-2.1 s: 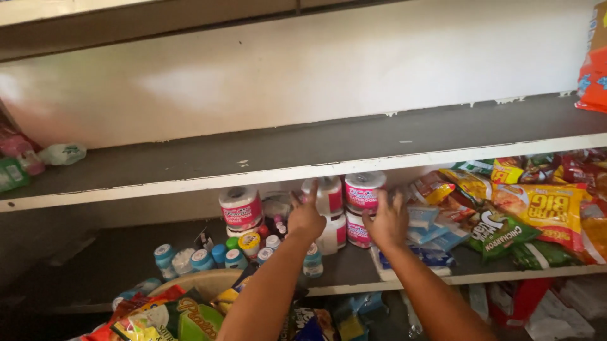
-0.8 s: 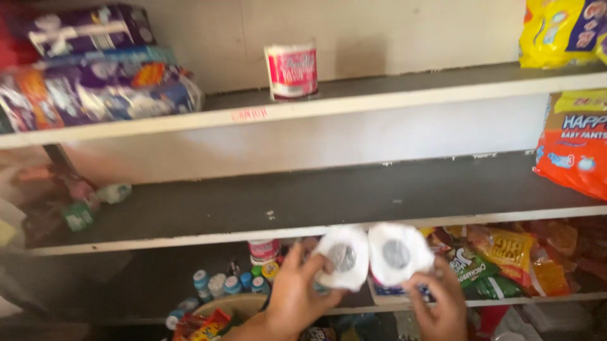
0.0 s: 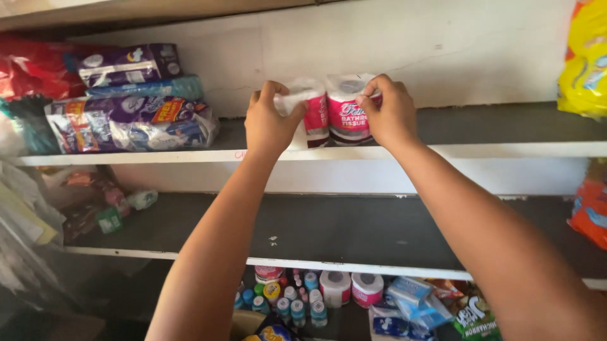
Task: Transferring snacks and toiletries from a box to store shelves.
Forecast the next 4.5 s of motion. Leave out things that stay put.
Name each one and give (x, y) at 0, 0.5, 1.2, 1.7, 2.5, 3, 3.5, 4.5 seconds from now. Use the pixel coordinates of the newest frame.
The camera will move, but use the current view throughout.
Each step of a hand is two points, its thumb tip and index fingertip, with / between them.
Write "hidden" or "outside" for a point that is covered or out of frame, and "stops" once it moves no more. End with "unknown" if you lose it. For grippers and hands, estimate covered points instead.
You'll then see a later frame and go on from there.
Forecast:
pink-wrapped toilet paper roll: (367, 289) (367, 289) (367, 289) (365, 267) (362, 258) (362, 271) (387, 303) (406, 263)
pink-wrapped toilet paper roll: hidden hidden hidden (356, 245) (358, 234) (370, 266) (377, 313) (354, 223)
left hand: (304, 110)/(284, 94) (296, 137)/(283, 108) (339, 227)/(337, 216) (350, 285)/(352, 260) (359, 236)/(356, 217) (356, 272)/(364, 263) (352, 315)/(360, 313) (351, 226)/(346, 224)
right hand: (358, 98)/(370, 93) (359, 130)/(360, 93) (375, 216)/(376, 201) (373, 290)/(375, 269) (371, 272)/(369, 253) (371, 282)/(371, 267) (393, 315)/(395, 299) (394, 245)/(397, 239)

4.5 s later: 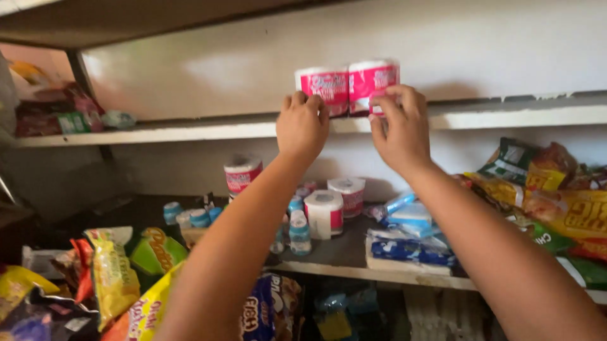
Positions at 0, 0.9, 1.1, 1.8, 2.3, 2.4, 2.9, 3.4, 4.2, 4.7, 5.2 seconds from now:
pink-wrapped toilet paper roll: (323, 214) (323, 214) (341, 214) (345, 209) (339, 208) (337, 215) (328, 84) (324, 86) (308, 97) stops
pink-wrapped toilet paper roll: (374, 87) (386, 104) (386, 104) (386, 104) (386, 104) (386, 104) hidden hidden hidden hidden hidden
pink-wrapped toilet paper roll: (347, 197) (347, 197) (360, 196) (369, 200) (382, 207) (389, 215) (428, 97) (382, 79) (361, 99) stops
left hand: (324, 109)/(319, 109) (330, 212)/(332, 201) (334, 216)/(337, 198) (362, 211)/(336, 186) (339, 199)/(333, 175) (330, 201)/(332, 179) (322, 82)/(299, 51) (328, 95)/(315, 92) (261, 196)/(257, 193) (251, 189)/(247, 153) (253, 182)/(246, 159)
right hand: (373, 118)/(376, 105) (365, 207)/(352, 183) (360, 209)/(357, 183) (360, 205)/(371, 188) (376, 196)/(389, 188) (389, 201)/(404, 193) (442, 79)/(479, 65) (373, 82)/(392, 59) (297, 202)/(299, 192) (285, 214)/(284, 190) (283, 211)/(289, 179)

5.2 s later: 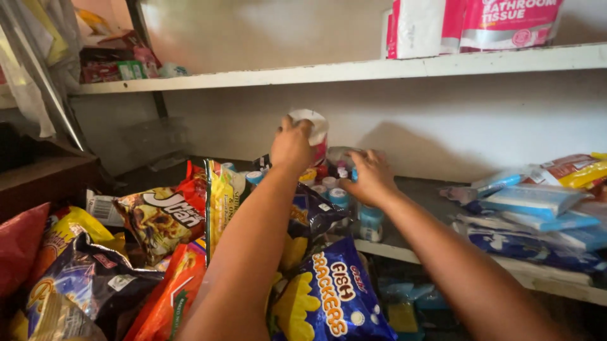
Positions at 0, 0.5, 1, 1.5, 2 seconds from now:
pink-wrapped toilet paper roll: (309, 135) (341, 136) (348, 150) (352, 151) (356, 150)
left hand: (313, 149)/(308, 125) (332, 147)/(325, 135) (308, 167)/(300, 159) (305, 167)/(294, 163) (303, 165)/(298, 161)
right hand: (341, 184)/(350, 151) (329, 168)/(372, 114) (339, 165)/(375, 122) (342, 167)/(376, 129) (346, 165)/(381, 127)

